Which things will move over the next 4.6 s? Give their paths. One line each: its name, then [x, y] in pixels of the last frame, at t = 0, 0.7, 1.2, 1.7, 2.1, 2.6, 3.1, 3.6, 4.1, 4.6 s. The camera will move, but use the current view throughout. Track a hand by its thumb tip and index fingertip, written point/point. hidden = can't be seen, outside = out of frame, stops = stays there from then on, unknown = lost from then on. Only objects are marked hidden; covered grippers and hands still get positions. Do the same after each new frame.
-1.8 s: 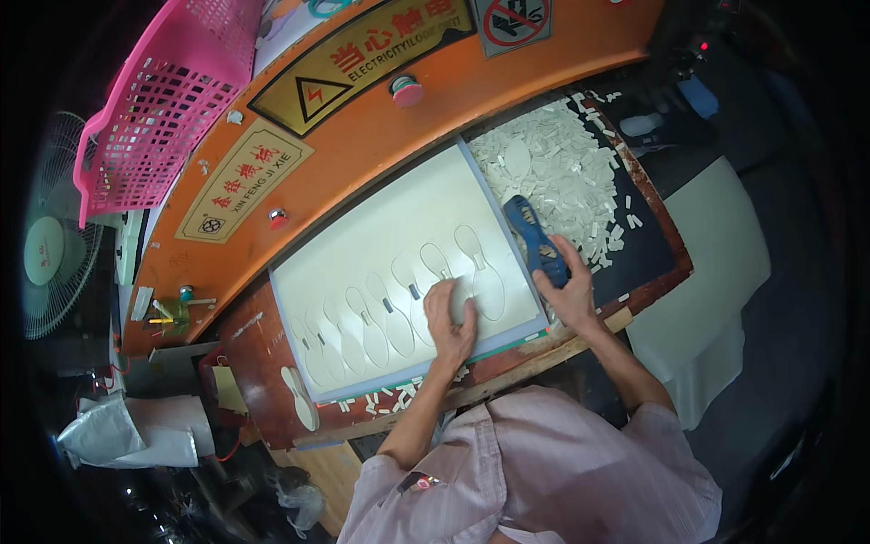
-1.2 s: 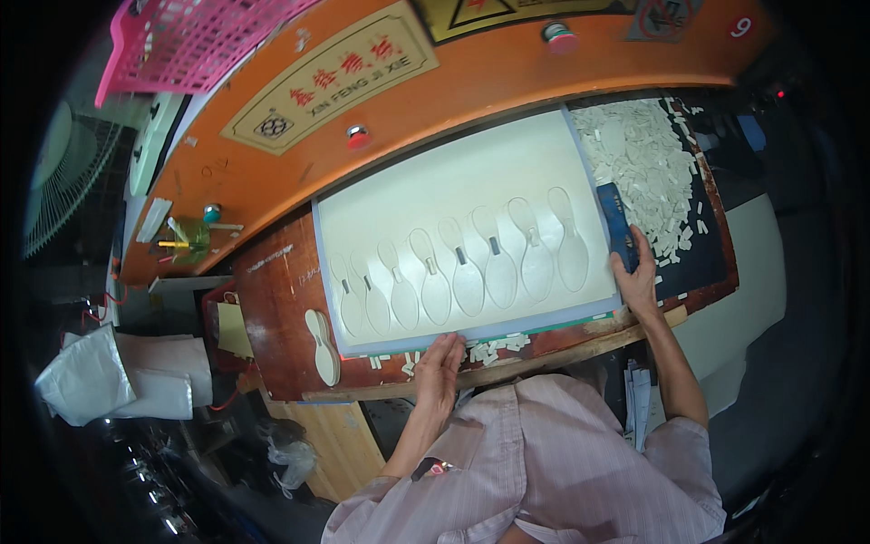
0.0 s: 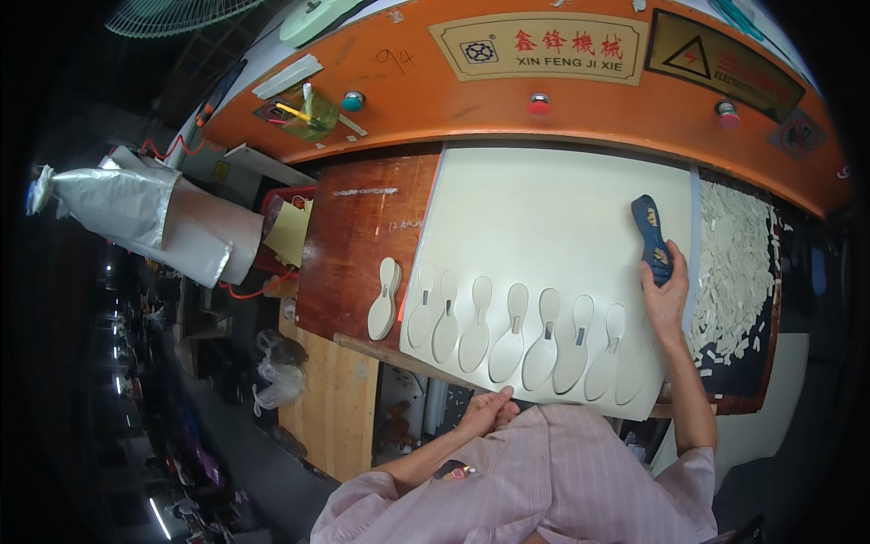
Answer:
blue sole-shaped cutting die: [652, 239] [442, 202] [408, 183] [420, 161] [420, 161] [420, 161] [420, 161] [428, 194] [462, 181] [453, 172]
cream sheet with insole cutouts: [546, 272] [535, 266] [523, 251] [533, 224] [542, 202] [551, 197] [541, 223] [536, 245] stops
reddish-brown wooden sliding tray: [356, 245] [356, 245] [356, 245] [361, 216] [353, 195] [337, 180] [346, 209] [353, 218] stops
left hand: [510, 388]/[513, 410] [397, 324]/[398, 322] [399, 316]/[401, 314] [406, 276]/[407, 273] [415, 223]/[419, 226] [413, 203]/[416, 206] [407, 251]/[409, 243] [423, 214]/[430, 197] [426, 215]/[432, 197] [393, 289]/[393, 280]
right hand: [645, 266]/[668, 244] [453, 241]/[475, 206] [415, 219]/[433, 190] [513, 186]/[523, 180] [694, 121]/[695, 129] [693, 234]/[699, 249] [670, 291]/[678, 297] [419, 226]/[441, 196] [459, 222]/[485, 186] [446, 213]/[469, 181]

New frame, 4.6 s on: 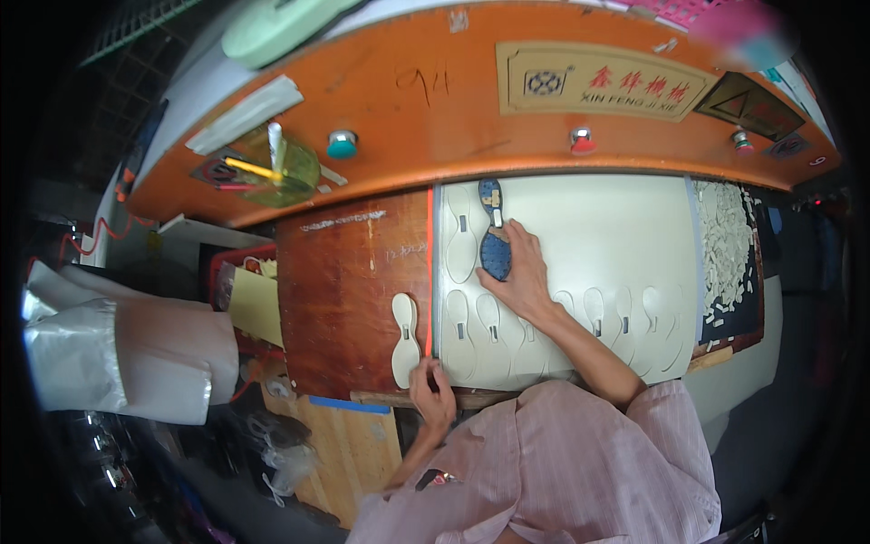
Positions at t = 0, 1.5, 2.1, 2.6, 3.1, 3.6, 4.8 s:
blue sole-shaped cutting die: [493, 228] hidden [496, 259] [537, 249] [535, 258] [528, 208] hidden
cream sheet with insole cutouts: [567, 272] [567, 241] [576, 287] [576, 287] [576, 287] [566, 254] [565, 234]
reddish-brown wooden sliding tray: [347, 288] [339, 273] [356, 304] [356, 304] [356, 304] [345, 278] [342, 271]
left hand: [436, 371]/[433, 361] [443, 301]/[442, 303] [479, 274]/[477, 246] [488, 278]/[483, 246] [452, 360]/[448, 348] [445, 338]/[439, 331] [445, 295]/[440, 292]
right hand: [486, 275]/[509, 234] [695, 275]/[693, 286] [479, 301]/[504, 257] [539, 274]/[543, 245] [523, 298]/[547, 252] [711, 196]/[705, 195] [699, 273]/[696, 282]

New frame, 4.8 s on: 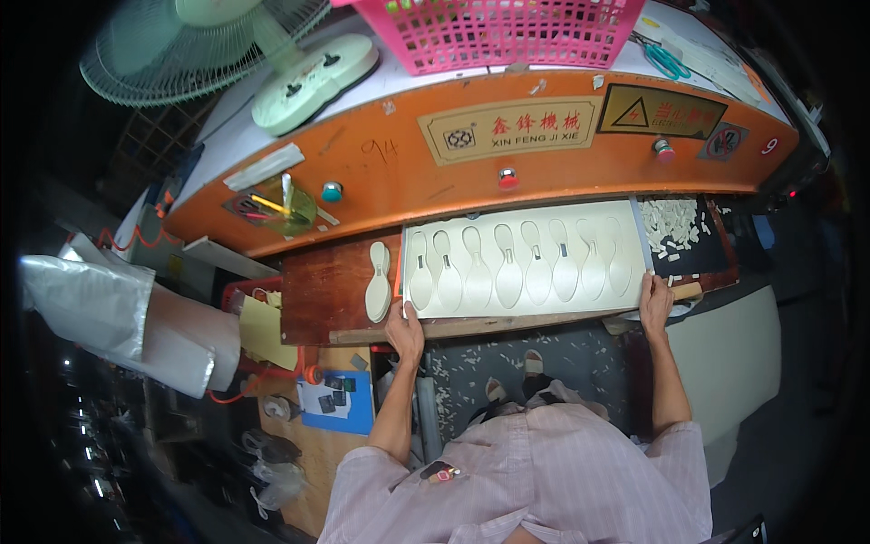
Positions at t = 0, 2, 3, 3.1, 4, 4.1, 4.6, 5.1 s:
blue sole-shaped cutting die: hidden [696, 266] [497, 240] [499, 235] hidden hidden hidden [508, 241]
cream sheet with insole cutouts: [523, 258] [537, 290] [537, 290] [537, 290] [519, 239] [513, 237] [526, 243] [523, 283]
reddish-brown wooden sliding tray: [329, 288] [335, 288] [335, 288] [335, 288] [316, 281] [310, 282] [327, 279] [338, 304]
left hand: [406, 303]/[404, 303] [482, 264]/[473, 239] [438, 280]/[435, 262] [417, 309]/[414, 298] [401, 273]/[404, 281] [396, 270]/[399, 277] [408, 288]/[407, 290] [457, 299]/[448, 274]
right hand: [646, 276]/[646, 287] [697, 282]/[700, 270] [489, 269]/[509, 238] [491, 266]/[511, 234] [665, 200]/[665, 204] [654, 224]/[655, 232] [642, 258]/[643, 268] [541, 280]/[565, 246]

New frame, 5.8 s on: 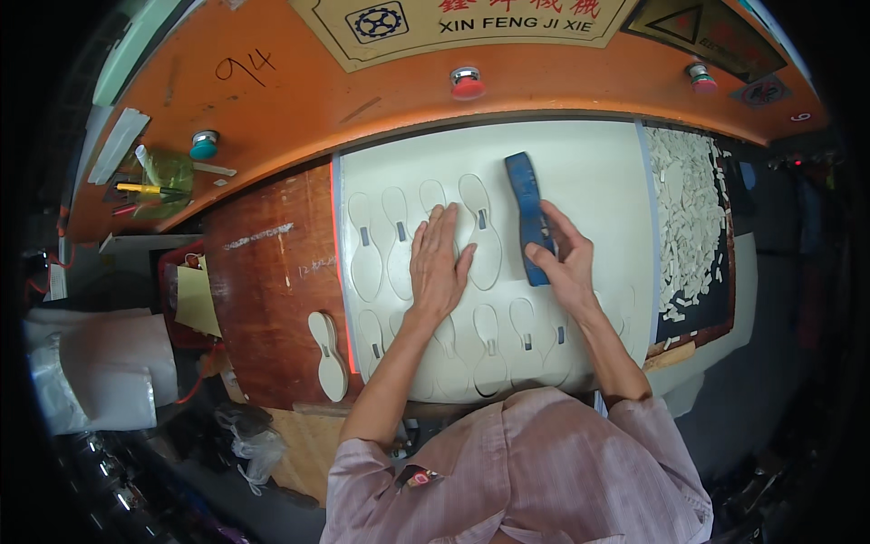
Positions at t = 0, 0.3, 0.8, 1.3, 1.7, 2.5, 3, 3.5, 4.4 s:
blue sole-shaped cutting die: [530, 218] [510, 179] [514, 152] hidden hidden [519, 201] [564, 191] [569, 192] hidden
cream sheet with insole cutouts: [496, 258] [496, 258] [494, 216] [493, 182] [496, 178] [497, 248] [497, 248] [497, 248] [477, 179]
reddish-brown wooden sliding tray: [272, 286] [272, 286] [253, 267] [237, 252] [231, 253] [261, 279] [261, 279] [261, 279] [234, 253]
left hand: [470, 247]/[452, 206] [420, 242]/[405, 212] [345, 323]/[337, 316] [325, 246]/[332, 250] [330, 255]/[333, 256] [464, 259]/[451, 223] [518, 225]/[503, 182] [427, 273]/[410, 249] [333, 249]/[327, 248]
right hand: [524, 249]/[534, 208] [498, 223]/[520, 180] [673, 139]/[668, 140] [692, 166]/[689, 168] [666, 215]/[660, 219] [515, 245]/[540, 194] [571, 223]/[568, 182] [550, 230]/[581, 182] [695, 139]/[692, 140]

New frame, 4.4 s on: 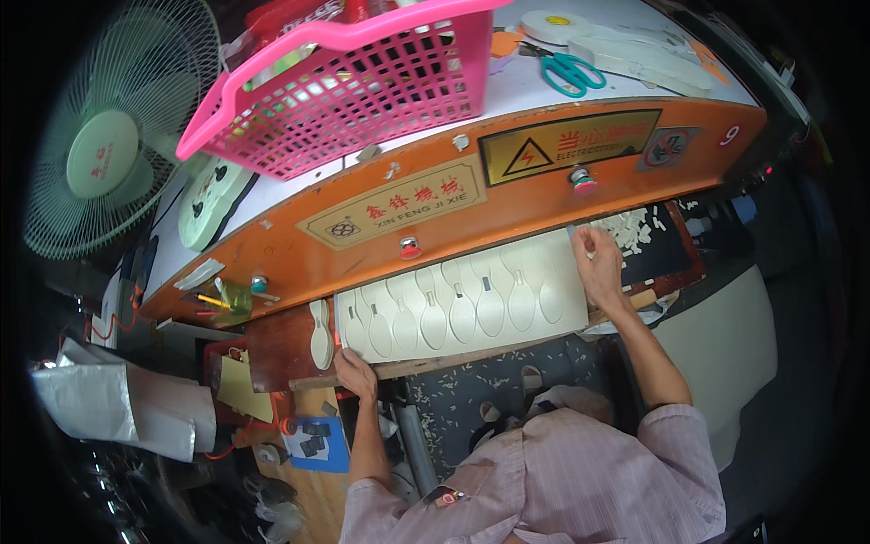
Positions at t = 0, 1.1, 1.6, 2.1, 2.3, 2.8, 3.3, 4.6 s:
blue sole-shaped cutting die: hidden [489, 299] [512, 331] [652, 327] [643, 351] [628, 353] [538, 328] [510, 248]
cream sheet with insole cutouts: [459, 294] [480, 346] [480, 346] [480, 346] [480, 346] [480, 346] [480, 346] [466, 301]
reddish-brown wooden sliding tray: [281, 347] [307, 386] [307, 386] [307, 386] [307, 386] [307, 386] [307, 386] [291, 347]
left hand: [347, 350]/[344, 349] [392, 399]/[375, 386] [500, 354]/[494, 327] [513, 359]/[498, 330] [515, 359]/[498, 330] [512, 357]/[495, 330] [504, 360]/[487, 332] [433, 356]/[429, 355]
right hand: [580, 238]/[581, 238] [547, 355]/[570, 330] [508, 366]/[523, 330] [669, 351]/[644, 337] [675, 353]/[653, 345] [649, 359]/[636, 354] [528, 365]/[555, 334] [559, 202]/[562, 205]

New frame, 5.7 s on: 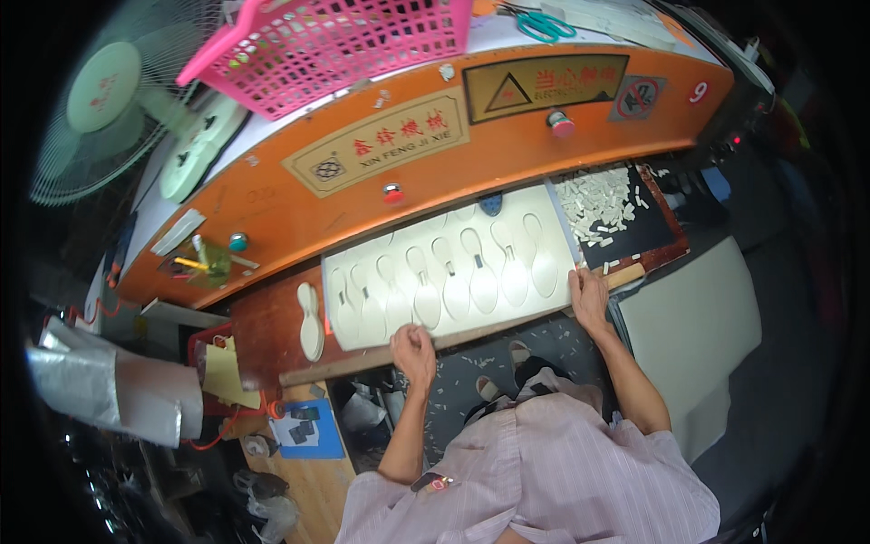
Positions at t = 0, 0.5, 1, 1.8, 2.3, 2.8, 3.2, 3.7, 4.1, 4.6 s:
blue sole-shaped cutting die: [491, 205] [519, 246] [569, 228] [545, 190] [545, 190] [545, 190] [545, 190] [545, 190] [602, 252] [699, 271]
cream sheet with insole cutouts: [449, 267] [472, 293] [472, 293] [455, 288] [451, 261] [441, 249] [448, 258] [468, 310] stops
reddish-brown wooden sliding tray: [269, 326] [293, 323] [293, 323] [278, 329] [268, 315] [259, 310] [267, 324] [298, 351] stops
left hand: [421, 329]/[418, 329] [510, 262]/[502, 235] [523, 267]/[511, 237] [461, 371]/[461, 365] [446, 301]/[445, 295] [440, 284]/[438, 281] [444, 309]/[441, 307] [507, 305]/[501, 284] [558, 294]/[554, 270] [572, 302]/[565, 278]
right hand: [573, 273]/[577, 280] [517, 274]/[528, 239] [568, 255]/[574, 232] [583, 211]/[583, 212] [568, 141]/[571, 149] [578, 242]/[580, 248] [577, 268]/[579, 271] [551, 285]/[573, 251] [568, 298]/[580, 263] [671, 282]/[646, 274]

